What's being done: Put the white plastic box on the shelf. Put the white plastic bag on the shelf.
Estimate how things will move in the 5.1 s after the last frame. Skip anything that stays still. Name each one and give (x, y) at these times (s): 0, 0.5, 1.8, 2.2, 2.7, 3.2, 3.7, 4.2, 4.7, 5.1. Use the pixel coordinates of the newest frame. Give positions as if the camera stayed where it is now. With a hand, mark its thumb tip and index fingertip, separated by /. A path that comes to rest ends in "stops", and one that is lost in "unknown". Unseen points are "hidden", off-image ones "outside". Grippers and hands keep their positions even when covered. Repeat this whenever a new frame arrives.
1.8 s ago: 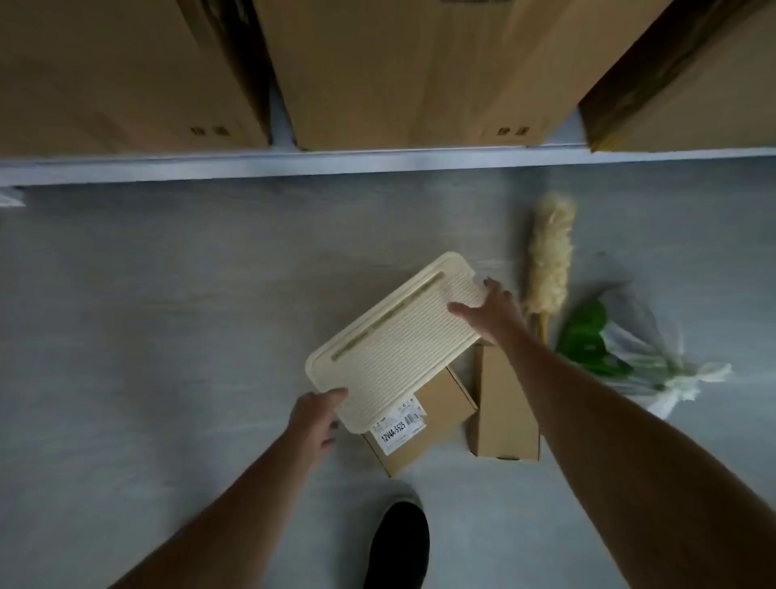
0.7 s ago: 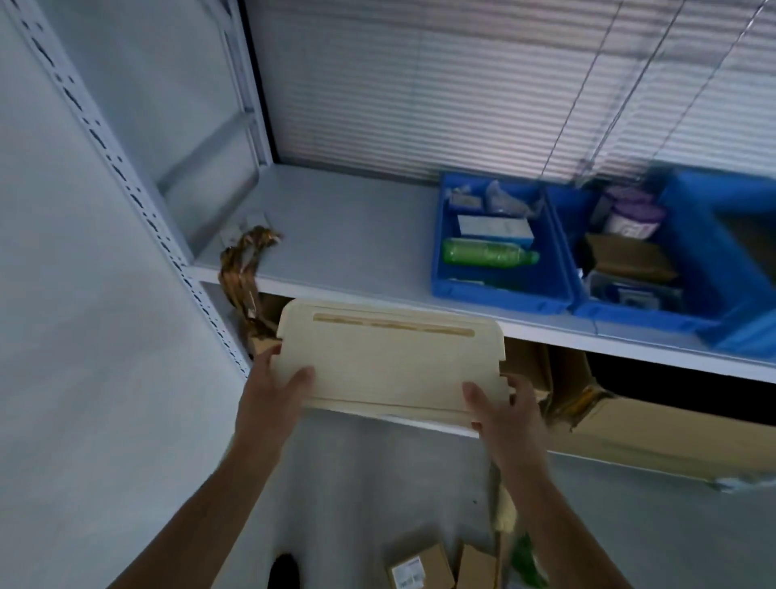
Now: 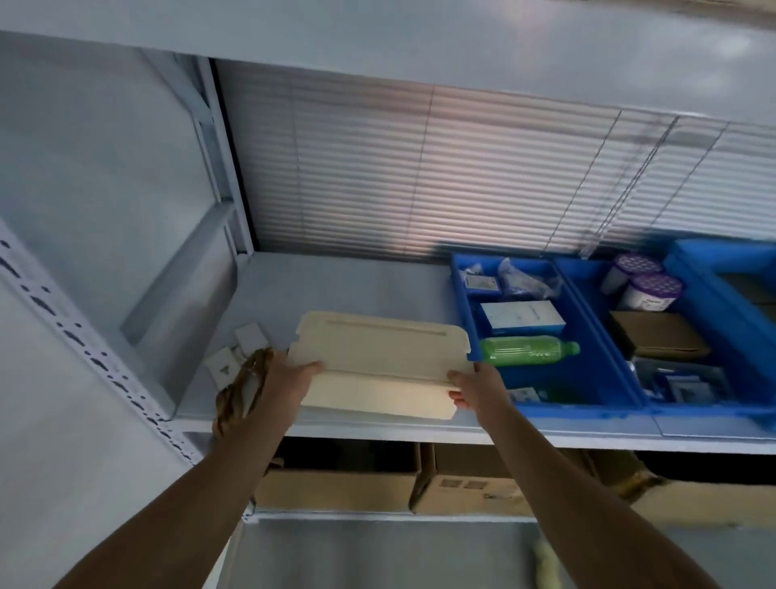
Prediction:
white lidded plastic box: (381, 362) (383, 328) (397, 257) stops
white and green plastic bag: outside outside outside outside outside outside outside outside (560, 582) (418, 446)
left hand: (324, 363)/(308, 347) (342, 346)/(312, 320) (357, 267)/(338, 254) (386, 424)/(386, 418) outside outside outside outside outside (400, 486)/(415, 483)
right hand: (449, 374)/(457, 370) (420, 354)/(443, 322) (446, 271)/(451, 257) (466, 419)/(461, 426) outside outside outside outside outside/(654, 575) (446, 406)/(445, 386)

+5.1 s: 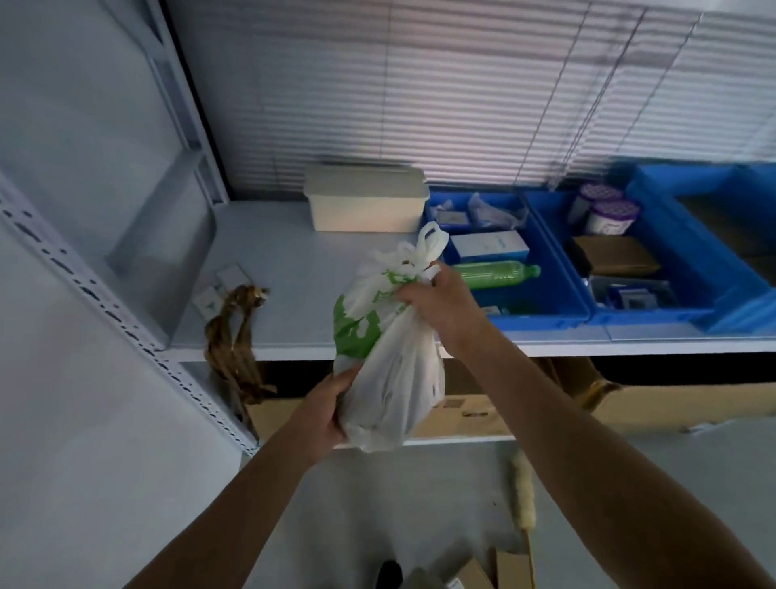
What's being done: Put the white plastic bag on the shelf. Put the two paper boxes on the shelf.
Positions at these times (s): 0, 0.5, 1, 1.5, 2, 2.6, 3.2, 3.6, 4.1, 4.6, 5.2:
white and green plastic bag: (388, 352) (363, 246) (369, 269) (375, 262) (374, 251) stops
small labeled cardboard box: (469, 577) (469, 577) (469, 577) (469, 577) (469, 577) (469, 577) outside outside (505, 517) (551, 453) (525, 455)
small labeled cardboard box: (513, 571) (513, 571) (513, 571) (513, 571) (513, 571) (513, 571) (516, 586) (510, 582) (561, 536) (631, 506) (591, 461)
left hand: (365, 371)/(379, 369) (386, 270)/(386, 282) (344, 253)/(307, 254) (361, 245)/(324, 233) (346, 289)/(341, 279) (453, 531)/(447, 528) outside/(456, 586) outside/(459, 584) (526, 506)/(513, 506) (588, 449)/(568, 453) (541, 388)/(546, 407)
right hand: (397, 296)/(395, 278) (374, 207)/(369, 201) (384, 272)/(389, 248) (387, 269)/(400, 238) (409, 293)/(408, 282) outside outside outside (600, 588)/(560, 583) (683, 518)/(656, 506) (634, 465)/(617, 444)

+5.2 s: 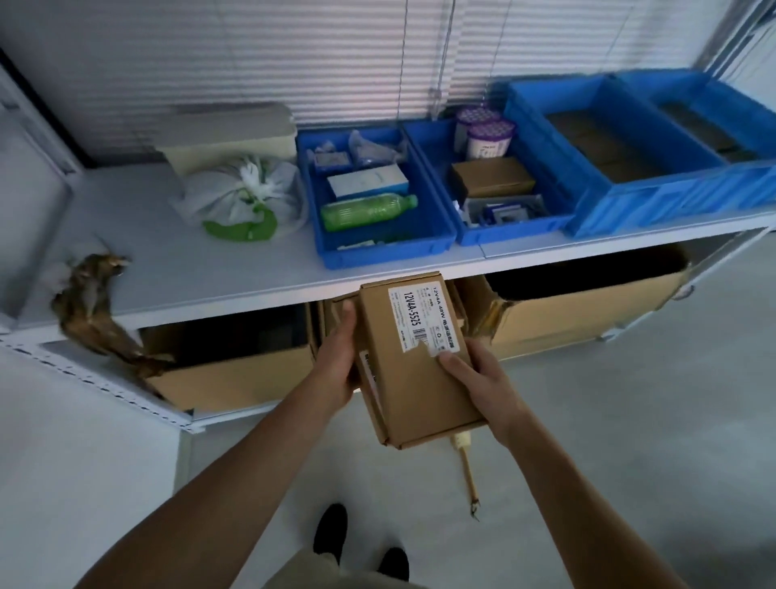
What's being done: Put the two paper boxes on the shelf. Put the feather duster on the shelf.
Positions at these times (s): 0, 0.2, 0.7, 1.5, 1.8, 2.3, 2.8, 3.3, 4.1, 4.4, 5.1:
small labeled cardboard box: (418, 358) (357, 356) (233, 311) (247, 246) (254, 243) stops
feather duster: (464, 455) (464, 455) (464, 455) (464, 455) (464, 455) (464, 455) (464, 455) (459, 428) (443, 346) (325, 292) (112, 211)
left hand: (355, 297)/(382, 318) (283, 301)/(339, 311) (178, 256)/(199, 268) (189, 240)/(195, 253) (198, 244)/(211, 244) (223, 283)/(219, 280) (407, 437)/(400, 440) (409, 462)/(405, 462) (466, 365)/(459, 367) (354, 306)/(350, 306) (137, 257)/(135, 244)
right hand: (435, 351)/(438, 338) (363, 341)/(368, 324) (208, 282)/(227, 273) (271, 227)/(283, 235) (284, 236)/(295, 241) (327, 290)/(330, 287) (491, 472)/(488, 474) (466, 485)/(471, 482) (480, 469)/(478, 460) (407, 417)/(404, 419) (122, 286)/(131, 288)

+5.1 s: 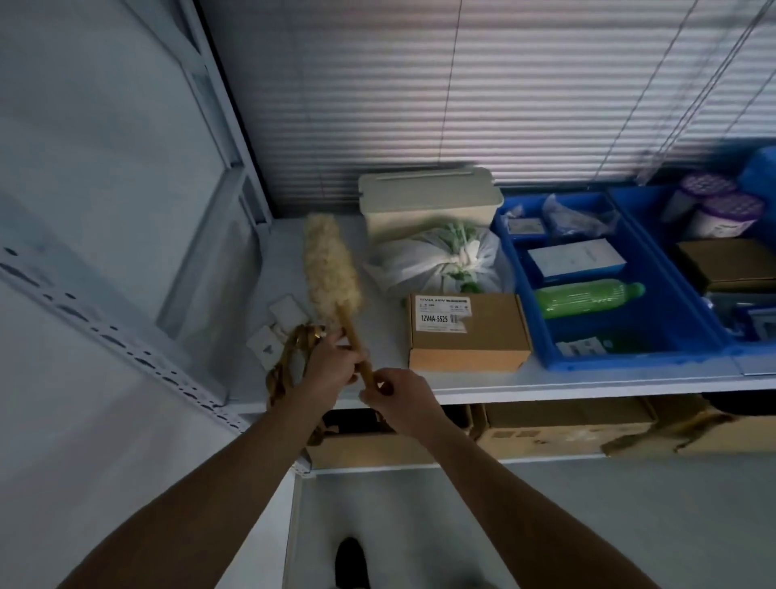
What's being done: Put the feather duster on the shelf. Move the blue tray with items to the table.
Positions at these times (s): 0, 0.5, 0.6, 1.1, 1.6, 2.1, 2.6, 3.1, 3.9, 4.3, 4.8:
feather duster: (336, 291) (348, 272) (354, 272) (353, 273) (351, 266) (357, 263) (357, 263) hidden hidden hidden hidden
blue tray with green bottle and white carton: (588, 279) (588, 279) (588, 279) (588, 279) (588, 279) (588, 279) (591, 282) (606, 339) (659, 406) (772, 515) outside
left hand: (365, 350)/(357, 331) (361, 309)/(362, 302) (360, 308)/(363, 302) (367, 337)/(359, 304) (369, 330)/(355, 312) (484, 289)/(487, 274) (576, 274)/(568, 258) (568, 255)/(557, 226) (595, 285)/(597, 288) (668, 344)/(662, 343) outside
right hand: (362, 392)/(365, 391) (431, 330)/(442, 302) (449, 361)/(468, 296) (483, 355)/(474, 301) (484, 361)/(478, 303) (598, 363)/(592, 360) (640, 346)/(636, 365) (700, 431)/(688, 432) outside outside outside

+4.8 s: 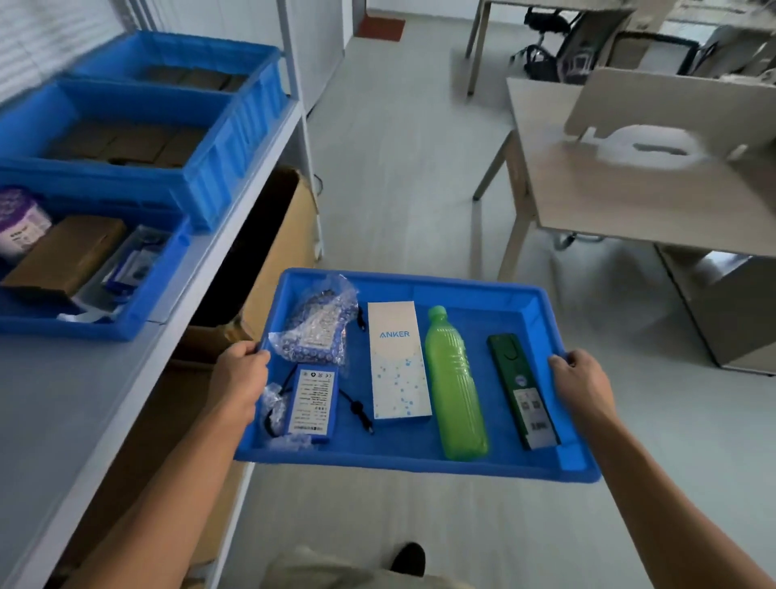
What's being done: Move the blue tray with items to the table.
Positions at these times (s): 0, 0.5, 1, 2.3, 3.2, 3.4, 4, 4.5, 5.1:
blue tray with green bottle and white carton: (415, 372) (652, 307) outside outside outside outside outside outside outside
left hand: (265, 349)/(269, 346) (521, 256)/(528, 247) (743, 230)/(742, 227) outside outside outside outside outside outside
right hand: (554, 355)/(553, 367) outside/(775, 369) outside outside outside outside outside outside outside

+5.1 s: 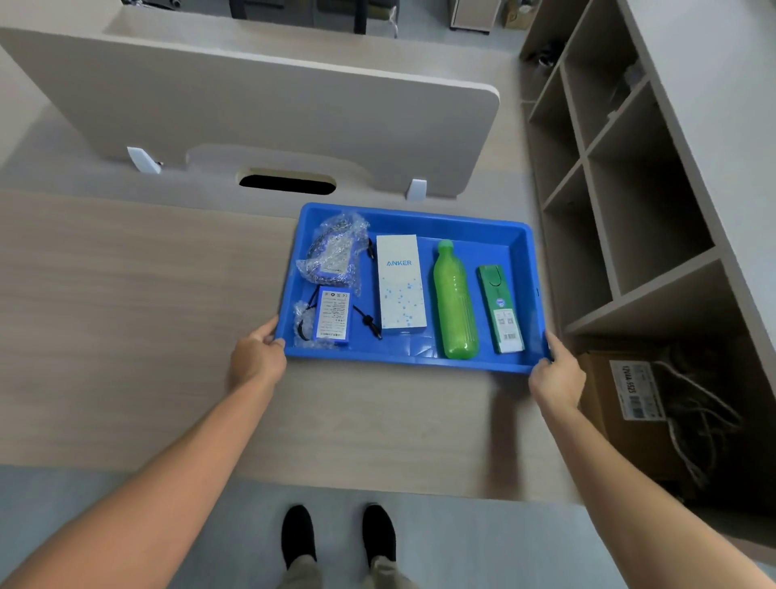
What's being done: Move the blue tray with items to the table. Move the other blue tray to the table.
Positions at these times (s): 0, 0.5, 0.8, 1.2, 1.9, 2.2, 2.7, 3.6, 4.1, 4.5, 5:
left hand: (277, 339)/(275, 314) (278, 325)/(276, 302) (286, 343)/(276, 324) (209, 523)/(209, 505) outside outside outside outside outside unknown
right hand: (550, 362)/(549, 333) (550, 352)/(550, 323) (536, 358)/(545, 338) (407, 455)/(401, 461) outside outside outside outside outside outside outside

